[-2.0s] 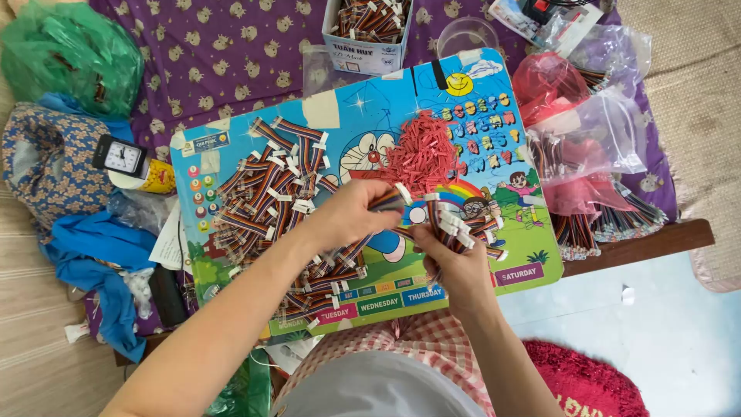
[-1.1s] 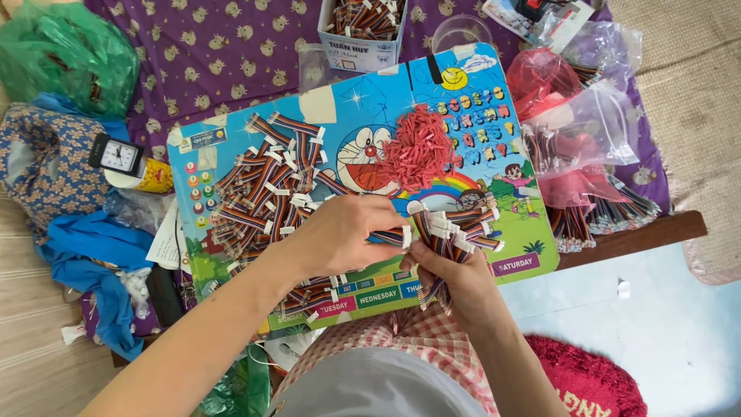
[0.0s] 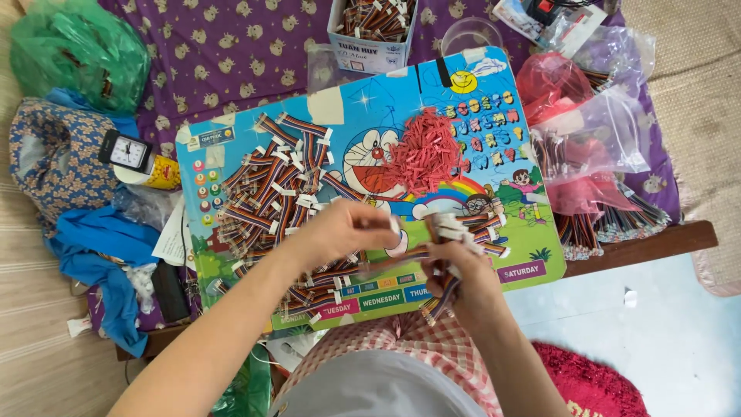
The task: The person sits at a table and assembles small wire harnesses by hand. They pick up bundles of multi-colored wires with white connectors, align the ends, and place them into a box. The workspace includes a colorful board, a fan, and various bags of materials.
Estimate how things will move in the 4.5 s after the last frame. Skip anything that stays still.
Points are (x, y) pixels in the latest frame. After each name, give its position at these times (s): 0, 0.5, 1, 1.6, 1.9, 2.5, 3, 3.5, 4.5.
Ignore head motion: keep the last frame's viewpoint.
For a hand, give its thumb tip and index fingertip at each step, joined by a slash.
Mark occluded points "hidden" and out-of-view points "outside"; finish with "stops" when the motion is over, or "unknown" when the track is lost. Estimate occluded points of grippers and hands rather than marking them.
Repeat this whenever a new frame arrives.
large bundle of wire harnesses: (447, 257) (425, 308) (452, 233) (509, 229) (455, 233) (457, 248) (452, 249) (460, 248) (453, 254)
small bunch of wire harnesses: (380, 227) (352, 177) (379, 183) (380, 173) (399, 198) (408, 232) (399, 240) (390, 237) (384, 231)
left hand: (401, 240)/(402, 230) (362, 190)/(356, 182) (414, 207)/(405, 205) (386, 190)/(381, 186) (412, 211)/(410, 211) (418, 241)/(423, 227) (420, 245)/(429, 230) (411, 246)/(420, 223) (407, 247)/(407, 242)
right hand: (431, 245)/(431, 243) (452, 266)/(419, 293) (428, 227)/(426, 228) (479, 219)/(482, 222) (421, 230)/(428, 223) (427, 244)/(431, 234) (424, 247)/(428, 246) (434, 249)/(438, 248) (434, 252)/(437, 243)

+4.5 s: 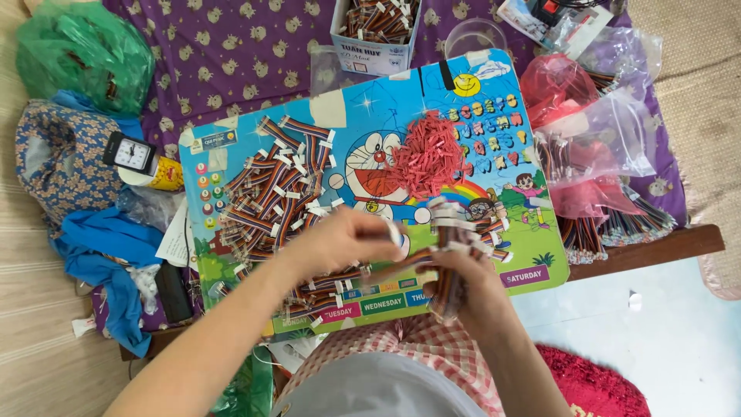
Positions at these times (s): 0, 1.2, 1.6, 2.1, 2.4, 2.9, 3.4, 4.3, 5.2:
large bundle of wire harnesses: (452, 257) (461, 236) (440, 235) (452, 243) (456, 250) (453, 249) (450, 245) (432, 254) (509, 245)
small bunch of wire harnesses: (382, 234) (384, 167) (398, 197) (400, 237) (394, 239) (390, 248) (393, 247) (338, 198) (389, 174)
left hand: (405, 251)/(405, 245) (385, 181)/(389, 177) (414, 212)/(411, 208) (416, 244)/(428, 232) (410, 249)/(419, 233) (419, 267)/(426, 238) (414, 259)/(428, 243) (364, 203)/(352, 214) (388, 182)/(391, 186)
right hand: (432, 256)/(436, 246) (429, 232)/(434, 231) (411, 229)/(415, 226) (426, 241)/(429, 233) (427, 244)/(429, 235) (423, 250)/(425, 249) (416, 256)/(422, 254) (404, 244)/(400, 241) (479, 252)/(480, 254)

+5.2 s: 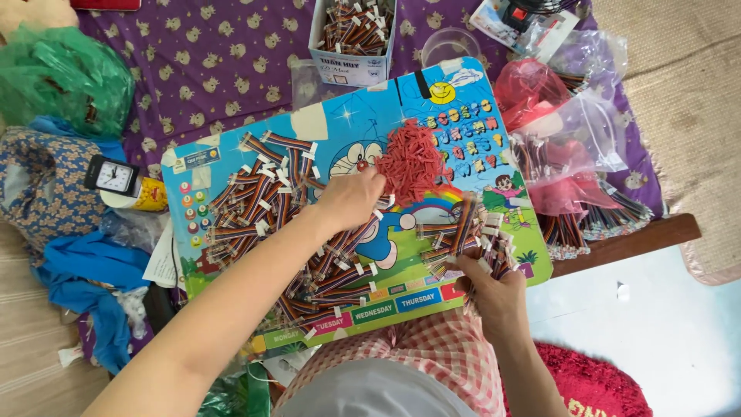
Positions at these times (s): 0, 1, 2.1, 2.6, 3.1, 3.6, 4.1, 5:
large bundle of wire harnesses: (486, 249) (464, 248) (462, 263) (451, 266) (458, 282) (445, 292) (421, 289) (413, 319)
small bunch of wire harnesses: (368, 185) (396, 249) (388, 265) (392, 268) (359, 235) (391, 247) (387, 269) (384, 260)
left hand: (367, 193)/(370, 197) (405, 256)/(416, 250) (400, 267)/(416, 247) (406, 279)/(416, 259) (391, 264)/(404, 234) (420, 271)/(422, 260) (404, 298)/(413, 298) (414, 271)/(416, 279)
right hand: (458, 258)/(459, 259) (416, 268)/(428, 255) (425, 266)/(434, 275) (405, 274)/(416, 279) (431, 286)/(424, 290) (428, 307)/(426, 318) (411, 270)/(401, 267) (391, 327)/(393, 310)

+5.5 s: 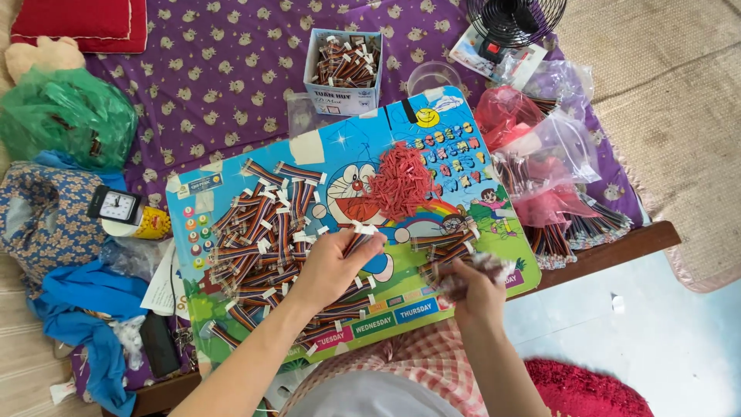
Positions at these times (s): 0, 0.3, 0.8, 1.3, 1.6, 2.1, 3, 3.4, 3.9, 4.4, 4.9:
large bundle of wire harnesses: (475, 273) (477, 245) (474, 249) (475, 243) stops
small bunch of wire harnesses: (357, 240) (340, 251) (356, 236) (354, 237) (379, 259) (364, 195) (381, 253) (374, 260) (371, 261) (372, 264) (377, 267)
multi-colored wires with white connectors: hidden hidden hidden (374, 247) (393, 276) (391, 262) (402, 257) (397, 265) stops
left hand: (382, 241)/(387, 249) (354, 257)/(355, 256) (364, 248)/(355, 249) (370, 247)/(368, 247) (394, 277)/(385, 277) (369, 208)/(361, 200) (394, 258)/(402, 247) (392, 266)/(399, 254) (392, 276)/(392, 250) (396, 278)/(399, 258) (402, 277)/(402, 258)
right hand: (452, 261)/(470, 260) (467, 235)/(485, 233) (479, 259)/(508, 258) (466, 280)/(491, 260) (415, 268)/(411, 258) (417, 259)/(412, 252) (409, 255)/(400, 255) (405, 263)/(393, 266) (399, 268)/(391, 279) (402, 270)/(392, 278) (405, 271)/(394, 275)

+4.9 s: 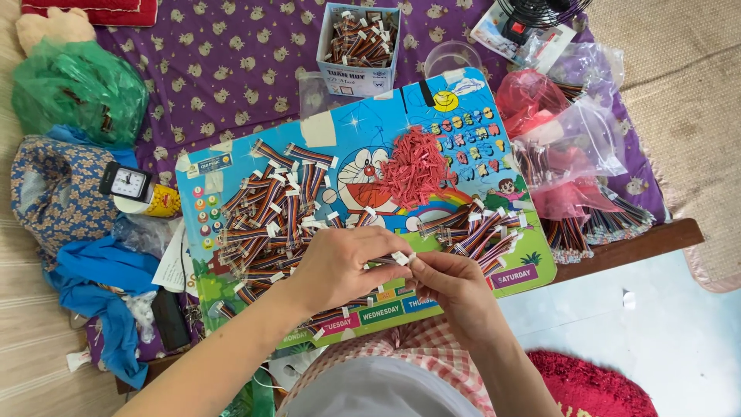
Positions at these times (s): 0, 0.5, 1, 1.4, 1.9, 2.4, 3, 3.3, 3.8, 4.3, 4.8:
small bunch of wire harnesses: (384, 261) (386, 260) (374, 248) (389, 261) (383, 248) (386, 251) (385, 258) (381, 242) (372, 247) (384, 271) (389, 260)
multi-colored wires with white connectors: (405, 264) (408, 264) (390, 258) (410, 265) (404, 262) (402, 267) (403, 258) (393, 232) (395, 230) (393, 234) (407, 260)
left hand: (409, 271)/(411, 252) (408, 269)/(411, 251) (394, 269)/(400, 234) (400, 263)/(406, 253) (392, 250)/(394, 240) (395, 255)/(397, 242) (388, 255)/(396, 246) (398, 245)/(395, 235) (404, 266)/(369, 269) (409, 287)/(406, 276) (409, 267)/(407, 253)
right hand: (413, 265)/(401, 268) (417, 262)/(404, 266) (416, 262)/(405, 268) (416, 261)/(407, 270) (413, 256)/(401, 263) (407, 256)/(396, 272) (413, 252)/(408, 263) (417, 248)/(408, 250) (427, 251)/(423, 253) (427, 251)/(422, 259) (413, 265)/(397, 263)

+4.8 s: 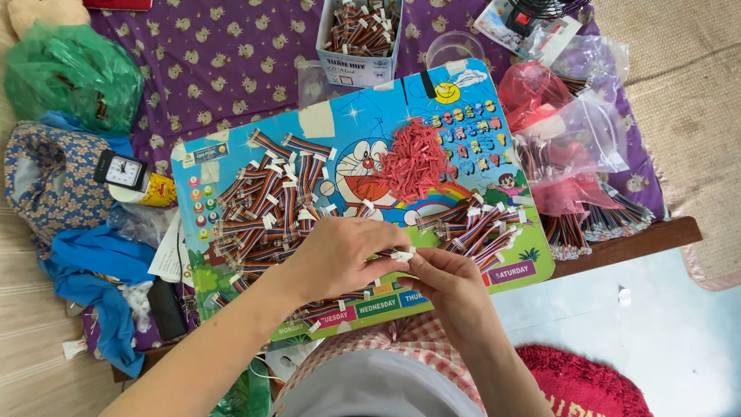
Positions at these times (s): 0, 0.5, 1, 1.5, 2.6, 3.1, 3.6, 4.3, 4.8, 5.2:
small bunch of wire harnesses: (387, 255) (376, 263) (340, 223) (391, 177) (384, 230) (375, 275) (372, 288) (377, 292) (337, 231) (337, 230)
multi-colored wires with white connectors: (405, 255) (400, 259) (424, 261) (419, 242) (411, 256) (408, 274) (399, 291) (395, 301) (400, 285) (433, 303)
left hand: (406, 263)/(405, 248) (389, 262)/(405, 243) (356, 230)/(351, 232) (401, 187)/(404, 172) (409, 238)/(407, 243) (389, 284)/(400, 261) (387, 300)/(400, 276) (392, 302)/(398, 291) (364, 248)/(340, 223) (350, 241)/(339, 235)
right hand: (411, 260)/(395, 258) (407, 263)/(399, 264) (461, 249)/(452, 251) (442, 249)/(438, 246) (420, 245)/(418, 245) (411, 274)/(419, 247) (399, 286)/(386, 297) (393, 299)/(381, 302) (415, 273)/(416, 287) (412, 245)/(410, 243)

